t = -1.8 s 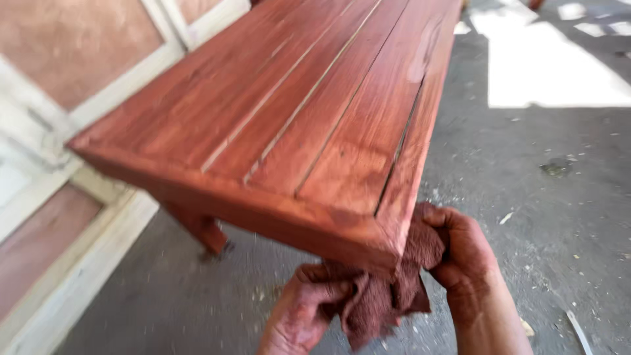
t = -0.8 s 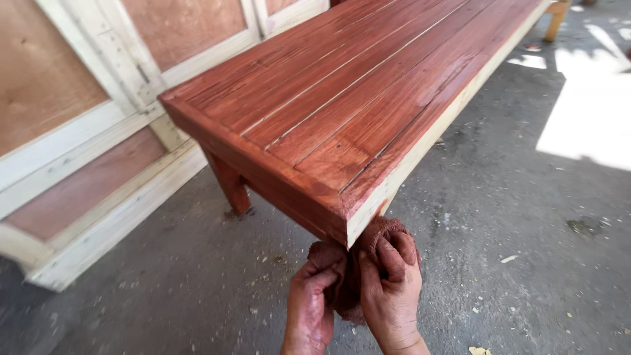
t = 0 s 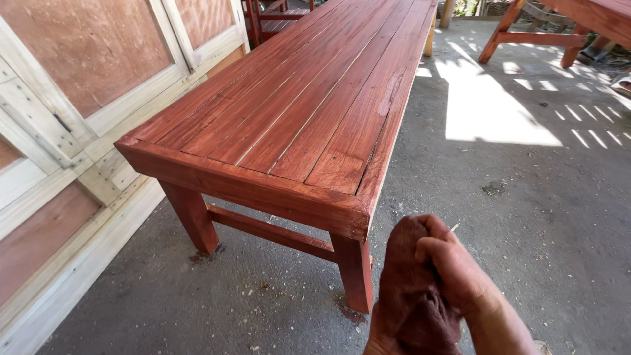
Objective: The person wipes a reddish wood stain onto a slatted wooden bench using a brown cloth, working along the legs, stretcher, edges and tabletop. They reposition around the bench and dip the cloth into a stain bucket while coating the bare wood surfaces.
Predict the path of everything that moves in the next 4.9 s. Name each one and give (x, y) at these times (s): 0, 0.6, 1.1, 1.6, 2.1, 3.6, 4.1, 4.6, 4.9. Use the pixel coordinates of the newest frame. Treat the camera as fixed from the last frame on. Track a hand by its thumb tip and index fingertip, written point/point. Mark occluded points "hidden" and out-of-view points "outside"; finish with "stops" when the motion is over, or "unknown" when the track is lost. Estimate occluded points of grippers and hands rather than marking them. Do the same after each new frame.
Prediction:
brown stain-soaked cloth: (414, 291) (413, 272) (406, 269) (388, 249) (350, 252) (365, 244) (360, 275) (381, 281) (369, 287)
left hand: (401, 288)/(411, 281) (407, 268)/(418, 263) (395, 253)/(405, 249) (388, 236)/(395, 231) (365, 250)/(369, 243) (372, 248)/(380, 246) (363, 275)/(371, 271) (371, 280)/(380, 278) (367, 281)/(376, 280)
right hand: (415, 250)/(402, 226) (387, 216)/(385, 210) (377, 218)/(380, 219) (353, 206)/(336, 206) (344, 210)/(334, 215) (359, 215)/(361, 208) (308, 242)/(305, 238) (345, 258)/(339, 257) (330, 257)/(324, 254)

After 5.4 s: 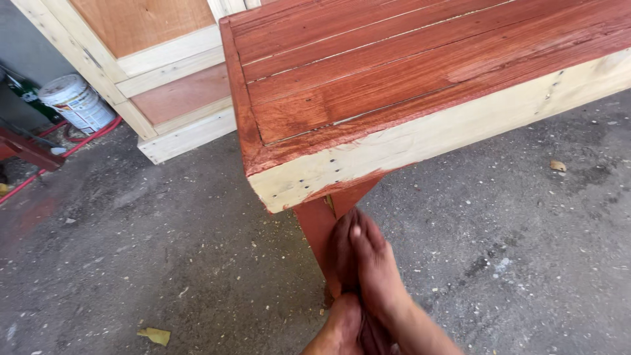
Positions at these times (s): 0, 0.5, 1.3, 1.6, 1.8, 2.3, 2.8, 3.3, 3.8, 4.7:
brown stain-soaked cloth: (350, 271) (364, 285) (401, 294) (382, 304) (385, 313) (394, 302) (404, 331) (380, 332) (389, 341) (375, 346)
left hand: (373, 287)/(387, 300) (395, 299)/(408, 314) (416, 303)/(431, 320) (402, 296)/(415, 316) (401, 302)/(413, 320) (401, 287)/(415, 298) (409, 333)/(421, 345) (374, 319)/(383, 327) (389, 325)/(397, 333) (380, 340)/(386, 347)
right hand: (354, 231)/(346, 214) (362, 256)/(354, 241) (384, 252)/(382, 223) (348, 254)/(329, 231) (364, 268)/(353, 259) (359, 265)/(341, 235) (391, 293)/(378, 264) (356, 281)/(343, 258) (358, 281)/(354, 277) (359, 298)/(354, 286)

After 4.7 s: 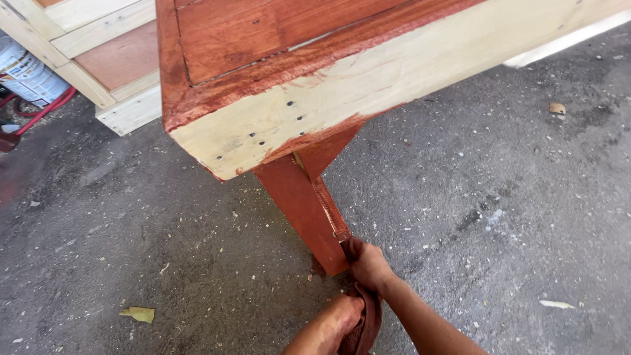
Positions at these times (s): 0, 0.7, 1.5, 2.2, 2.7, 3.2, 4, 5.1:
brown stain-soaked cloth: (367, 304) (365, 304) (356, 308) (360, 299) (353, 316) (371, 283) (361, 229) (374, 246)
left hand: (372, 297)/(378, 303) (365, 305)/(370, 308) (362, 298)/(367, 304) (360, 293)/(364, 295) (369, 308)/(373, 307) (366, 308)/(372, 308) (385, 236)/(385, 227) (426, 263)/(408, 239)
right hand: (349, 259)/(343, 248) (349, 258)/(344, 251) (346, 242)/(339, 241) (346, 255)/(334, 234) (361, 264)/(347, 241) (379, 249)/(383, 223) (314, 154)/(302, 150) (332, 212)/(327, 186)

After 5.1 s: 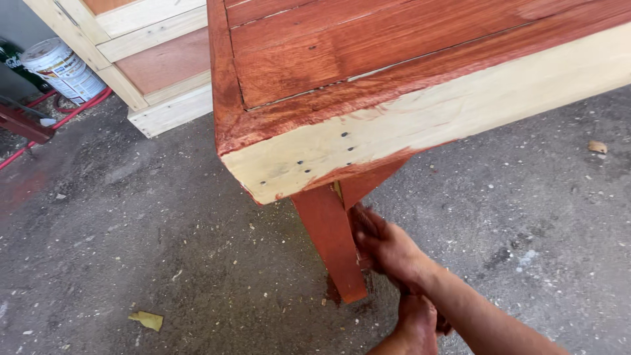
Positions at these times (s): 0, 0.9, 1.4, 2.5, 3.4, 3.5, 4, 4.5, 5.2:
brown stain-soaked cloth: (394, 276) (390, 270) (410, 300) (393, 276) (414, 326) (410, 327) (388, 315) (394, 339) (374, 317)
left hand: (449, 300)/(430, 271) (443, 298)/(426, 270) (440, 320)/(426, 287) (404, 297)/(392, 274) (425, 330)/(417, 303) (420, 335)/(412, 306) (402, 326)/(393, 299) (405, 343)/(398, 315) (381, 328)/(381, 309)
right hand: (355, 237)/(351, 208) (349, 220)/(343, 213) (363, 238)/(350, 226) (358, 225)/(345, 204) (387, 283)/(374, 264) (392, 286)/(386, 266) (366, 245)/(363, 244) (362, 277)/(357, 262) (368, 260)/(372, 255)

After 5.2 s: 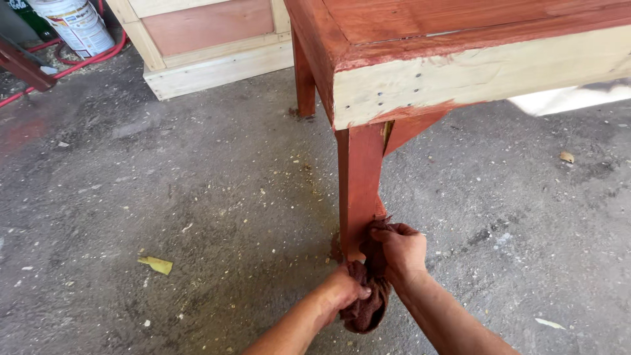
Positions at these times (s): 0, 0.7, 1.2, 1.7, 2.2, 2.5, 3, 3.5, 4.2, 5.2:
brown stain-soaked cloth: (371, 281) (369, 285) (367, 280) (375, 283) (383, 276) (376, 279) (348, 285) (353, 211) (425, 102) (470, 149)
left hand: (374, 293)/(375, 278) (369, 297)/(368, 271) (370, 294)/(371, 267) (376, 294)/(372, 270) (379, 290)/(371, 265) (372, 307)/(364, 276) (351, 297)/(352, 275) (343, 240)/(358, 208) (390, 117)/(413, 98) (453, 153)/(455, 152)
right hand: (373, 229)/(376, 226) (373, 228)/(377, 227) (374, 239)/(380, 236) (374, 235)/(377, 234) (377, 226)/(381, 223) (394, 230)/(387, 226) (357, 237)/(344, 230) (385, 158)/(364, 149) (454, 122)/(492, 89) (503, 161)/(509, 159)

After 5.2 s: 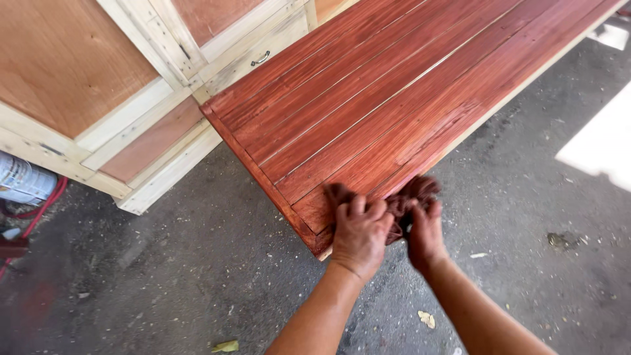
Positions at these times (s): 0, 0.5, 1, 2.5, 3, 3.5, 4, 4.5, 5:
brown stain-soaked cloth: (394, 207) (431, 249) (457, 178) (355, 268) (317, 309) (424, 214) (537, 106) (462, 175) (347, 281)
left hand: (387, 227)/(387, 222) (411, 243)/(411, 211) (372, 181)/(388, 170) (418, 164)/(433, 160) (414, 161)/(427, 156) (430, 117)/(449, 107) (462, 78)/(487, 63) (424, 100)/(445, 95) (386, 145)/(400, 148)
right hand: (415, 202)/(418, 192) (448, 239)/(416, 231) (458, 167)/(477, 162) (368, 257)/(372, 256) (329, 299)/(333, 298) (432, 206)/(434, 211) (555, 86)/(558, 94) (457, 164)/(474, 173) (335, 267)/(360, 273)

